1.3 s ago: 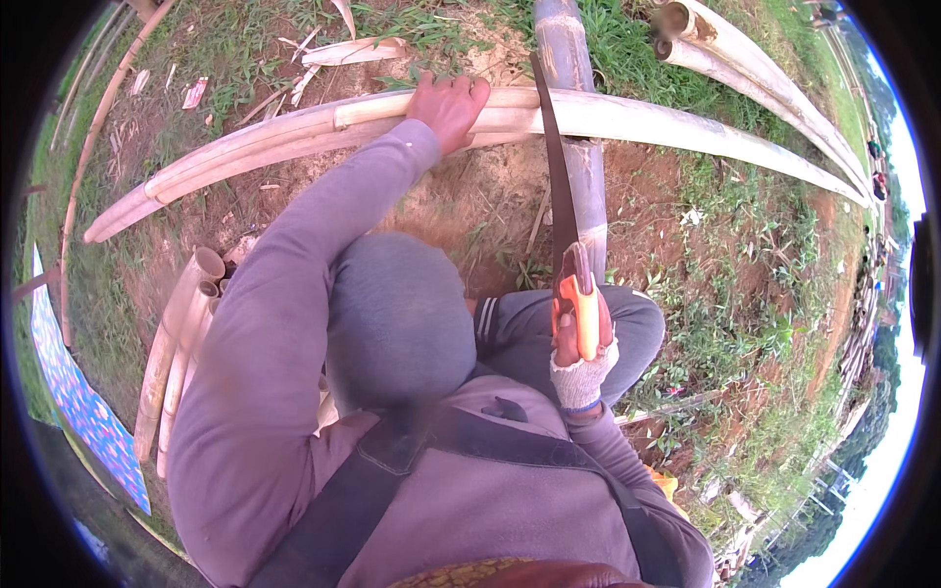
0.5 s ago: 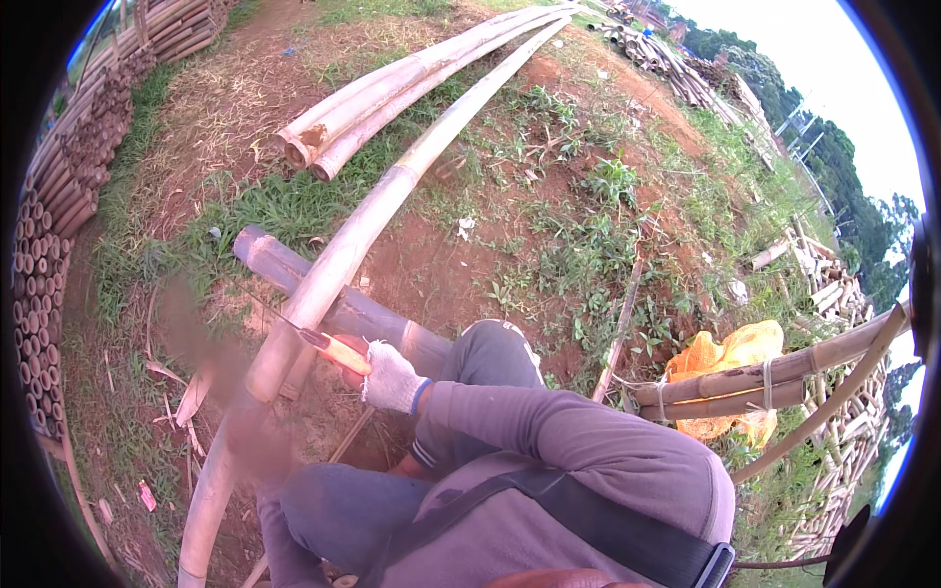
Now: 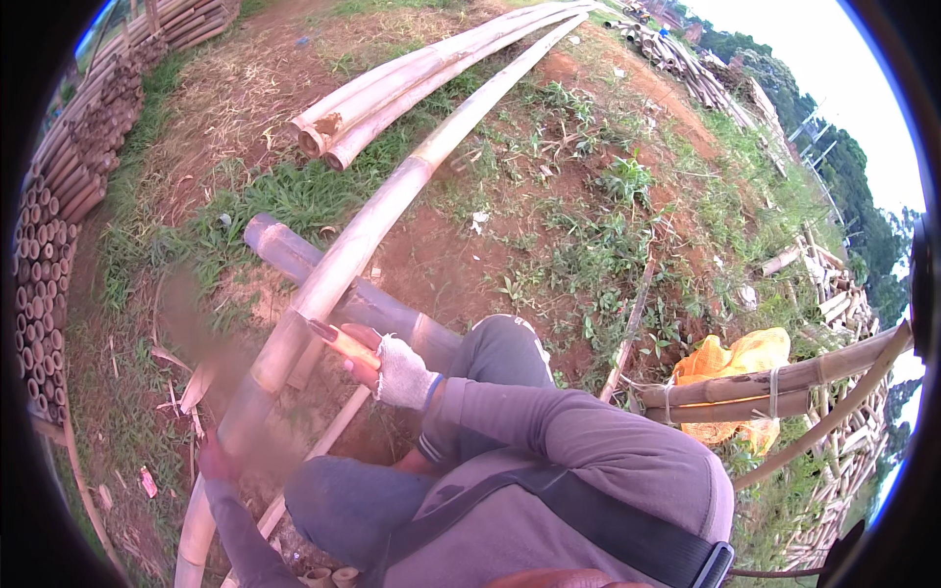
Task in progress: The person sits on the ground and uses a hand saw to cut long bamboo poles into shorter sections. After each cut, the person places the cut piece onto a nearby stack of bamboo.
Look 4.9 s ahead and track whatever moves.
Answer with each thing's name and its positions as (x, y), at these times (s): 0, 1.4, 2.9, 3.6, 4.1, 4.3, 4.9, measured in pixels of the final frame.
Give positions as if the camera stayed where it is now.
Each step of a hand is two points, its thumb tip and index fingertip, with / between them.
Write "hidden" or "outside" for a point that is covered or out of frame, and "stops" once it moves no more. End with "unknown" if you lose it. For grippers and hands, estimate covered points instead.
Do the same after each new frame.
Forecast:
hand saw with orange handle: (341, 344) (342, 338) (393, 378) (306, 319) (336, 346) (304, 326) (325, 340)
long bamboo pole: (357, 243) (333, 273) (327, 275) (347, 257) (332, 273) (338, 261) (329, 269)
left hand: (246, 458)/(207, 422) (263, 432)/(227, 404) stops
right hand: (347, 366)/(348, 331) (384, 363)/(378, 332) (439, 411)/(432, 371) (334, 336)/(332, 315) (373, 359)/(369, 334) (336, 338)/(331, 315) (363, 353)/(358, 331)

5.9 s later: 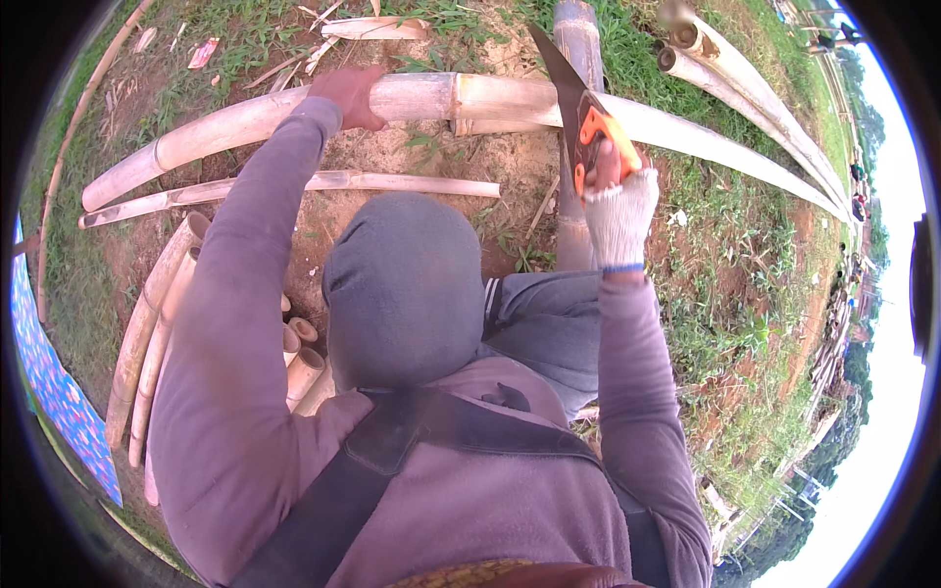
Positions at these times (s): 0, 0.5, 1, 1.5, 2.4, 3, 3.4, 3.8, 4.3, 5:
hand saw with orange handle: (582, 115) (579, 91) (580, 104) (582, 144) (585, 214) (585, 213) (580, 157) (579, 123) (575, 133) (571, 137)
long bamboo pole: (629, 119) (653, 129) (641, 124) (619, 120) (604, 110) (604, 114) (615, 112) (618, 121) (609, 117) (609, 113)
right hand: (611, 151)/(608, 158) (597, 111)/(595, 124) (602, 140)/(600, 146) (599, 194)/(601, 195) (597, 287)/(601, 284) (595, 288)/(607, 282) (587, 219)/(592, 217) (582, 166)/(588, 171) (583, 189)/(591, 191) (577, 183)/(586, 185)

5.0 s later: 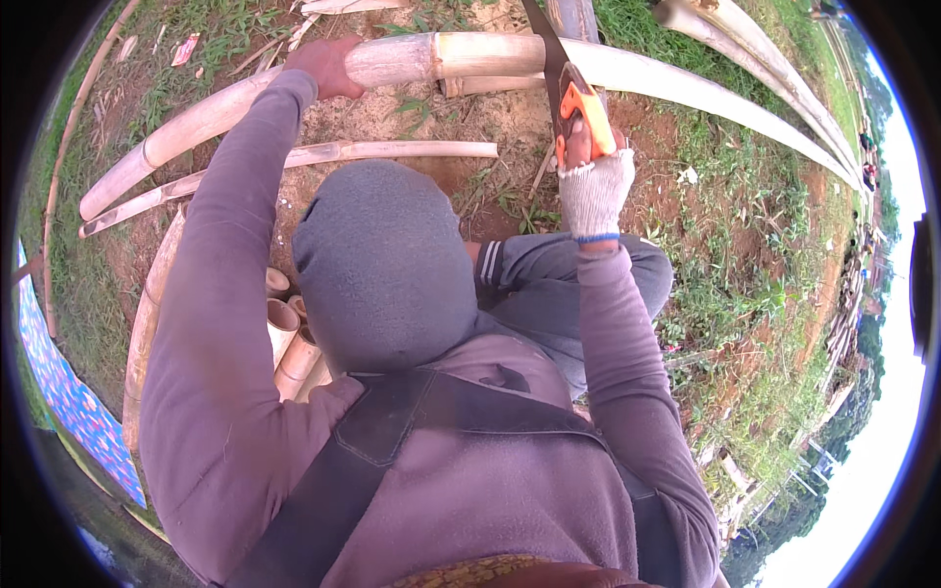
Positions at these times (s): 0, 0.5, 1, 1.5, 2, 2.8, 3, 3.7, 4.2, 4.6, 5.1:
hand saw with orange handle: (569, 88) (566, 77) (575, 75) (600, 170) (586, 138) (572, 58) (578, 119) (587, 187) (585, 190) (571, 122) (564, 98)
long bamboo pole: (610, 68) (610, 71) (621, 74) (603, 68) (601, 64) (636, 78) (604, 66) (593, 68) (590, 67) (602, 66) (600, 66)
right hand: (578, 136)/(589, 138) (577, 113)/(583, 121) (591, 113)/(596, 117) (634, 229)/(640, 206) (615, 190)/(621, 171) (583, 91)/(593, 84) (597, 171)/(611, 153) (607, 239)/(611, 217) (605, 247)/(611, 222) (589, 165)/(598, 149) (579, 139)/(594, 124)

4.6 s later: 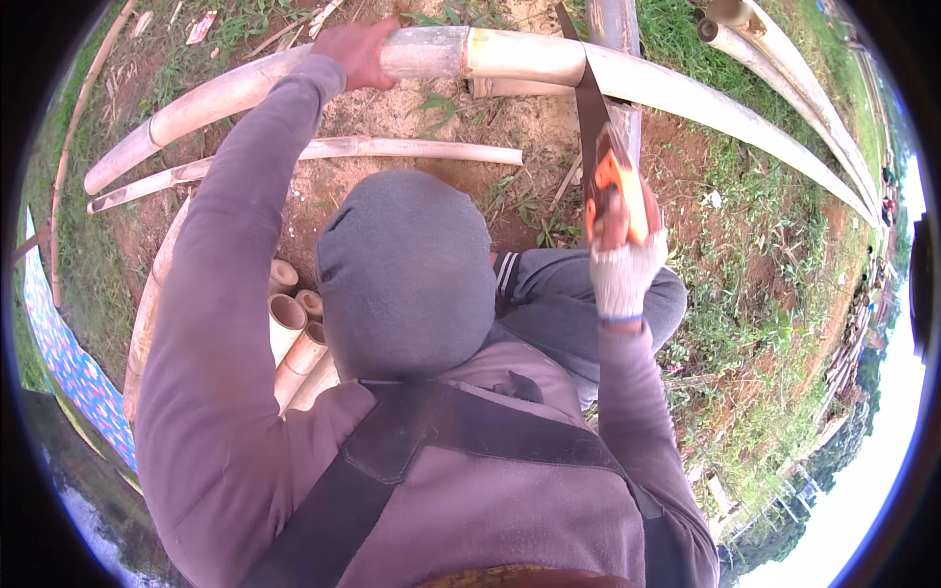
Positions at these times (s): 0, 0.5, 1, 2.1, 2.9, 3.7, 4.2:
hand saw with orange handle: (603, 144) (599, 117) (597, 99) (601, 126) (598, 125) stops
right hand: (617, 194)/(628, 175) (610, 164)/(626, 147) (603, 136)/(616, 120) (606, 167)/(619, 148) (614, 182)/(622, 163) (600, 168)/(618, 149) (586, 158)/(603, 142)

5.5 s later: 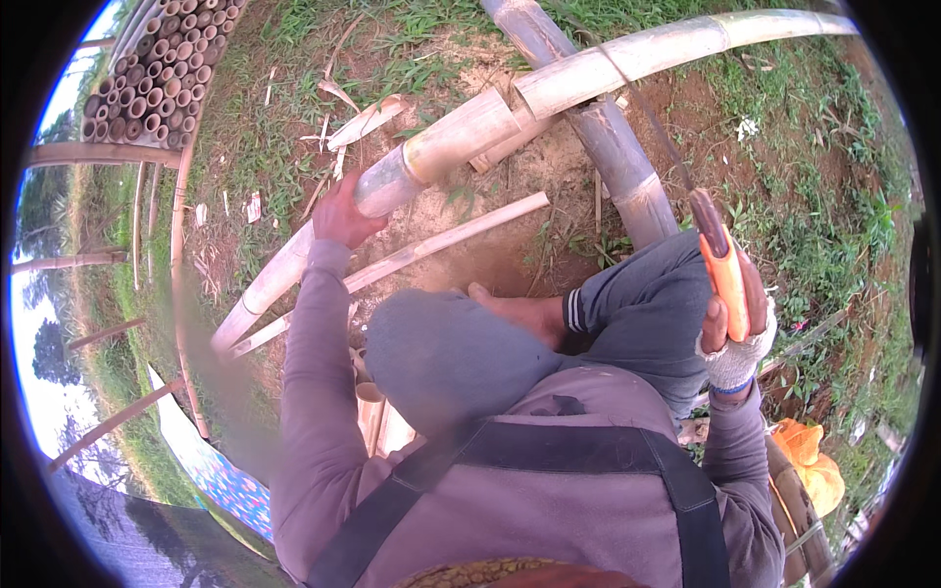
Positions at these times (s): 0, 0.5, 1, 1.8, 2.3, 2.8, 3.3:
short thick bamboo section: (375, 191) (343, 290) (313, 315) (309, 396) (298, 443) stops
left hand: (383, 220)/(359, 174) (405, 270)/(388, 243) (331, 317)/(296, 320) (286, 414)/(301, 404) (317, 375)/(283, 373) (314, 388)/(283, 383) (310, 384)/(282, 381)
right hand: (715, 292)/(744, 250) (755, 230)/(758, 235) (549, 207)/(557, 187) (364, 252)/(374, 224) (359, 364)/(343, 347) (577, 229)/(576, 208) (564, 252)/(558, 232)

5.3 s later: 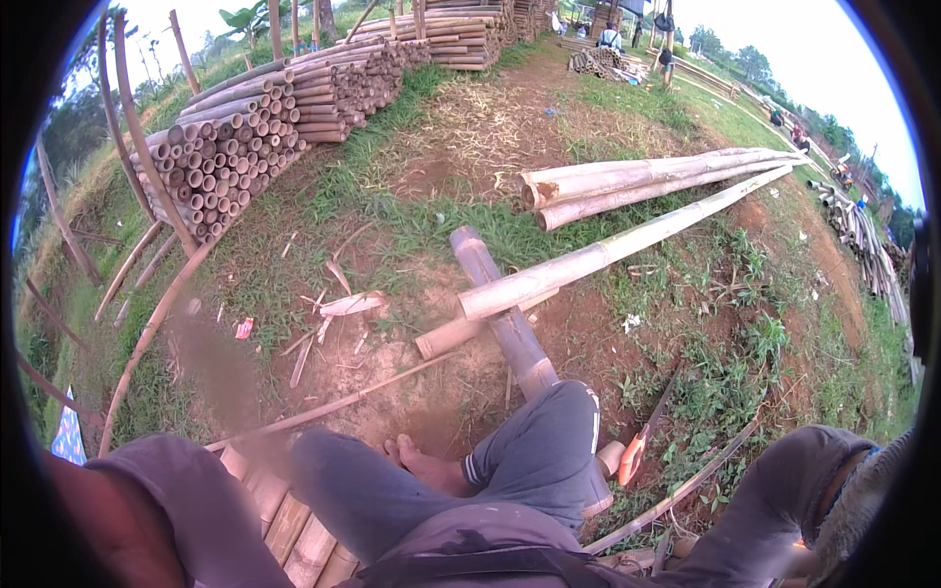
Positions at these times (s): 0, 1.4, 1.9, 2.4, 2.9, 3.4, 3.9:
long bamboo pole: (610, 250) (610, 250) (601, 245) (607, 250) (566, 266) (458, 299) (462, 325)
right hand: (872, 323)/(889, 270) (851, 419)/(892, 373) (509, 400)/(525, 387) (515, 395)/(531, 390) (545, 295)/(543, 303) (379, 329)/(380, 336) (457, 421)/(468, 417)

